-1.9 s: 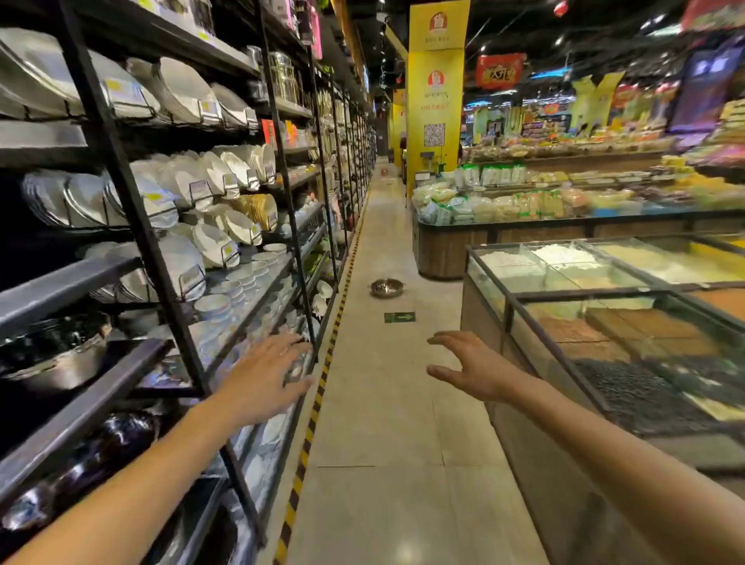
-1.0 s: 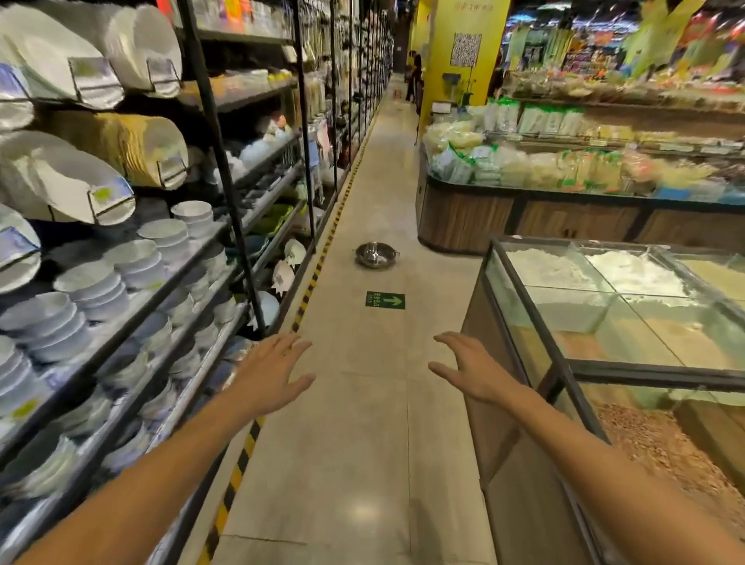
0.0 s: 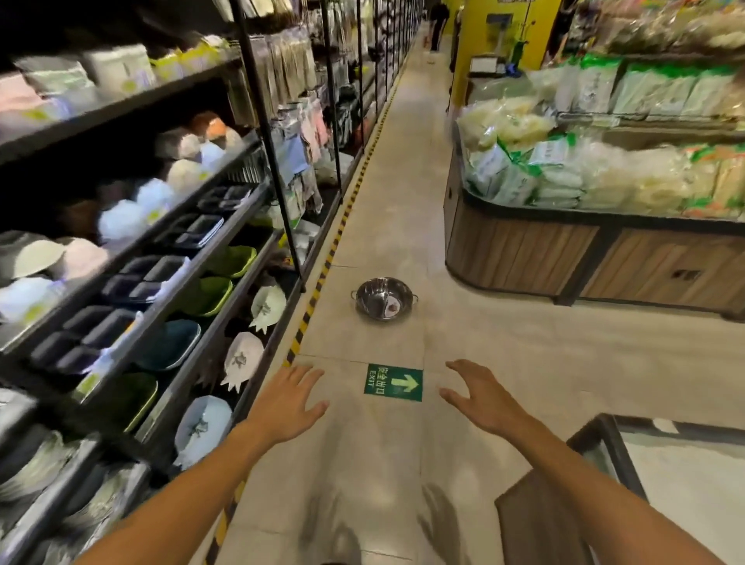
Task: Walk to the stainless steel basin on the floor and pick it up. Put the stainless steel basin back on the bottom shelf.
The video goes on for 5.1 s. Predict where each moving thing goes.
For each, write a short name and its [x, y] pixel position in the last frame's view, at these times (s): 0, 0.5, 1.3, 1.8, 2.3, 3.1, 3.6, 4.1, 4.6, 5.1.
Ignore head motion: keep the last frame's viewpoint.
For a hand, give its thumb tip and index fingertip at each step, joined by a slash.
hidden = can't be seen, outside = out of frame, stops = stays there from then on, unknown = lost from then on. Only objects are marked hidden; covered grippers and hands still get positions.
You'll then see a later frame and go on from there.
stainless steel divided basin with two handles: [384, 299] [384, 299] [384, 299] [384, 299] [384, 296] [381, 208] [375, 164] [335, 173] [322, 256] [334, 419]
left hand: [329, 398]/[321, 366] [345, 263]/[340, 252] [363, 209]/[355, 211] [362, 271]/[357, 266] [364, 299]/[353, 289] [354, 209]/[346, 197] [347, 167]/[326, 156] [321, 185]/[287, 178] [345, 285]/[314, 274] [413, 463]/[403, 511]
right hand: [441, 392]/[448, 366] [416, 265]/[425, 257] [415, 215]/[420, 214] [409, 276]/[415, 272] [403, 301]/[415, 293] [409, 208]/[417, 197] [405, 158]/[409, 145] [359, 158]/[349, 141] [322, 224]/[292, 206] [293, 361]/[235, 360]

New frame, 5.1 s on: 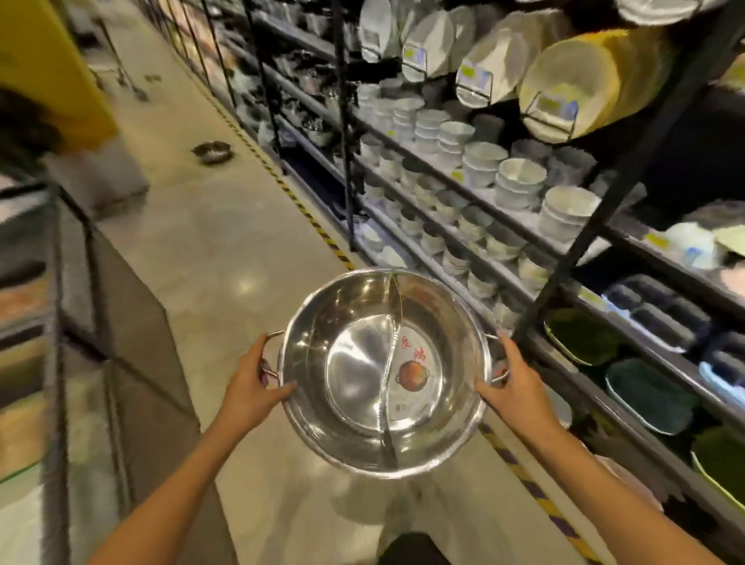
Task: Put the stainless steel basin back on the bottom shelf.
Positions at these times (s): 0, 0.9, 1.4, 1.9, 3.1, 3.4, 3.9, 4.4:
stainless steel divided basin with two handles: [385, 373] [220, 175] [204, 126] [208, 90] [271, 158] [288, 166] [302, 172] [308, 170]
left hand: [298, 386]/[281, 331] [189, 216]/[160, 189] [178, 165]/[157, 149] [186, 121]/[171, 111] [257, 166]/[254, 160] [275, 165]/[275, 159] [289, 168]/[289, 163] [300, 174]/[296, 163]
right hand: [467, 379]/[498, 331] [280, 188]/[286, 164] [254, 145]/[258, 124] [250, 114]/[257, 103] [298, 174]/[307, 171] [312, 174]/[323, 173] [326, 180]/[337, 181] [322, 181]/[324, 184]

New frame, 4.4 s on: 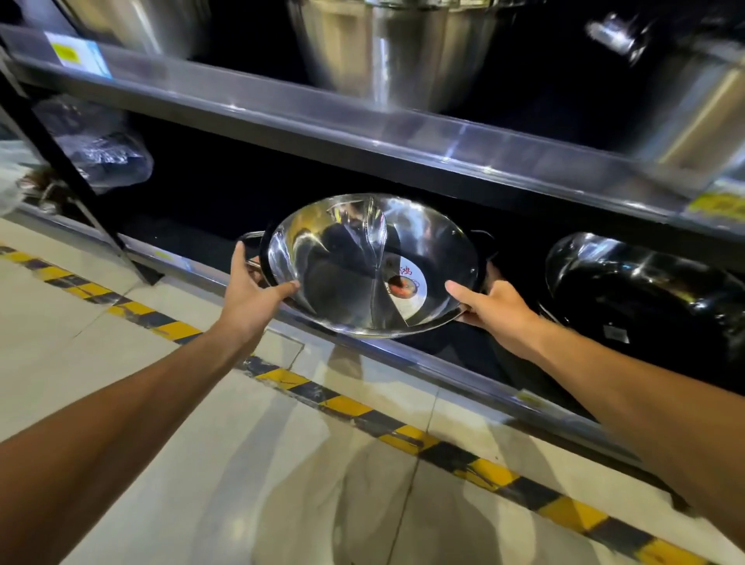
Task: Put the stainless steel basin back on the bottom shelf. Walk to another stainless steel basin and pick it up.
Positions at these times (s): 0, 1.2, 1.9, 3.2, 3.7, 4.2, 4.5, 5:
stainless steel divided basin with two handles: [372, 264] [397, 266] [417, 254] [418, 292] stops
left hand: [298, 288]/[242, 244] [343, 331]/[339, 289] [382, 340]/[381, 289] unknown
right hand: [446, 284]/[448, 292] [446, 338]/[453, 300] [460, 321]/[478, 293] unknown

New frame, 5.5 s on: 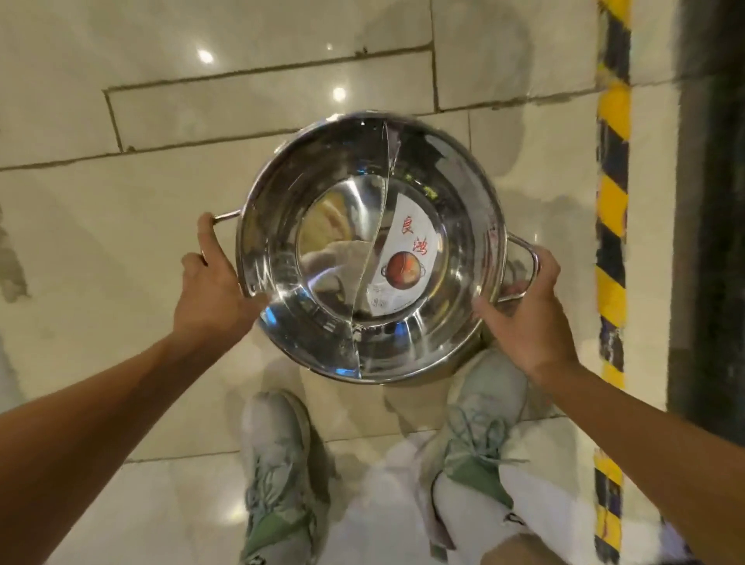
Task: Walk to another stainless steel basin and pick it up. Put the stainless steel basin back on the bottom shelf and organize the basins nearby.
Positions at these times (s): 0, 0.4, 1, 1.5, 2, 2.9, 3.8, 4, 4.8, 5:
stainless steel divided basin with two handles: [371, 247] [355, 263] hidden hidden hidden hidden outside outside outside outside
left hand: [285, 289]/[218, 212] [179, 317]/[64, 177] unknown
right hand: [474, 299]/[532, 248] [543, 329]/[653, 233] unknown

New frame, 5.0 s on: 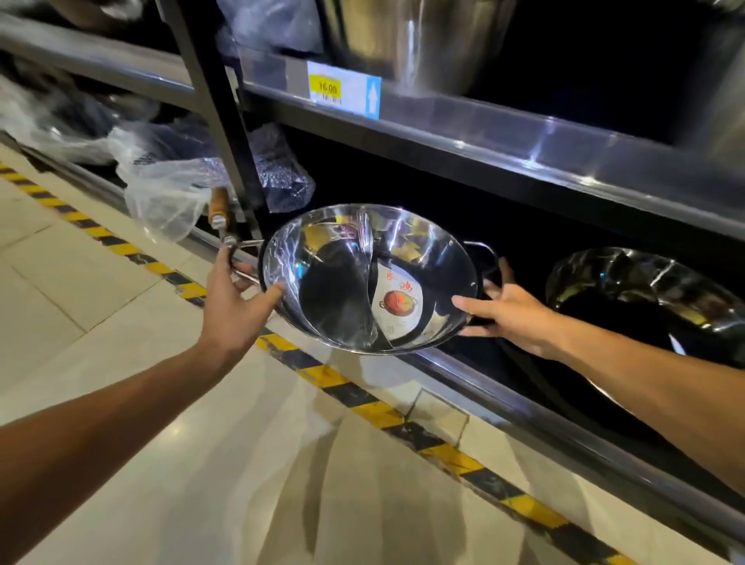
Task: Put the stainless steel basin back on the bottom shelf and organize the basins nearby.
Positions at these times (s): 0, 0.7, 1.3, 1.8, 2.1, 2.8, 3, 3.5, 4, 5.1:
stainless steel divided basin with two handles: [650, 317] [650, 317] [650, 317] [650, 317] [650, 317] [650, 317] [650, 317] [650, 317] [650, 317] [675, 336]
stainless steel divided basin with two handles: [369, 277] [403, 245] [397, 249] [394, 248] [397, 245] [404, 234] [399, 233] [396, 228] [405, 226] [423, 237]
left hand: [285, 284]/[241, 240] [331, 267]/[285, 222] [333, 268]/[300, 233] [341, 300]/[337, 260] [364, 321]/[365, 280] [378, 316]/[388, 280] [359, 298]/[361, 263] [365, 296]/[366, 258] [425, 314]/[428, 268] [541, 352]/[544, 307]
right hand: [448, 305]/[491, 259] [470, 281]/[514, 245] [457, 276]/[495, 249] [445, 314]/[452, 279] [449, 317]/[455, 285] [444, 303]/[458, 269] [435, 311]/[437, 276] [420, 306]/[433, 266] [488, 320]/[490, 277] [687, 447]/[699, 397]

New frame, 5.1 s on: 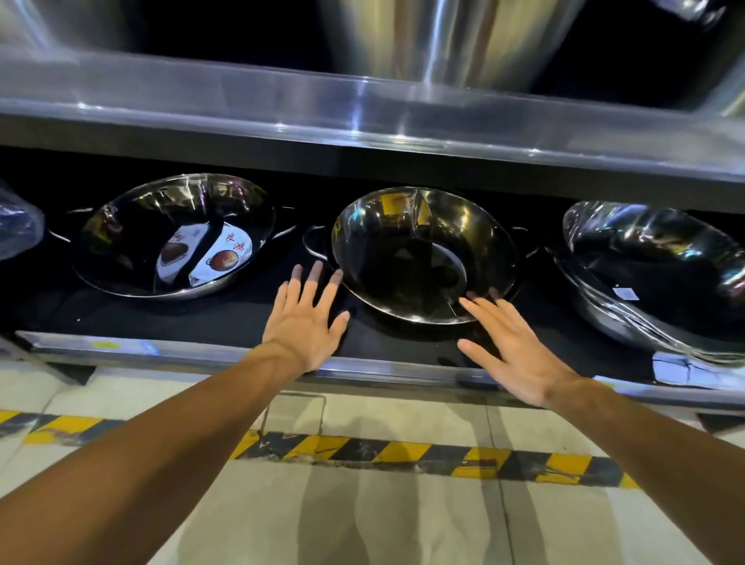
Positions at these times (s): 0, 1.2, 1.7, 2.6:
stainless steel divided basin with two handles: [175, 235] [153, 236] [160, 237] [159, 238]
left hand: [345, 310]/[336, 268] [217, 321]/[191, 280] [358, 342]/[366, 289] [239, 325]/[215, 277]
right hand: [464, 342]/[465, 298] [421, 350]/[423, 298] [466, 344]/[479, 296] [446, 340]/[447, 293]

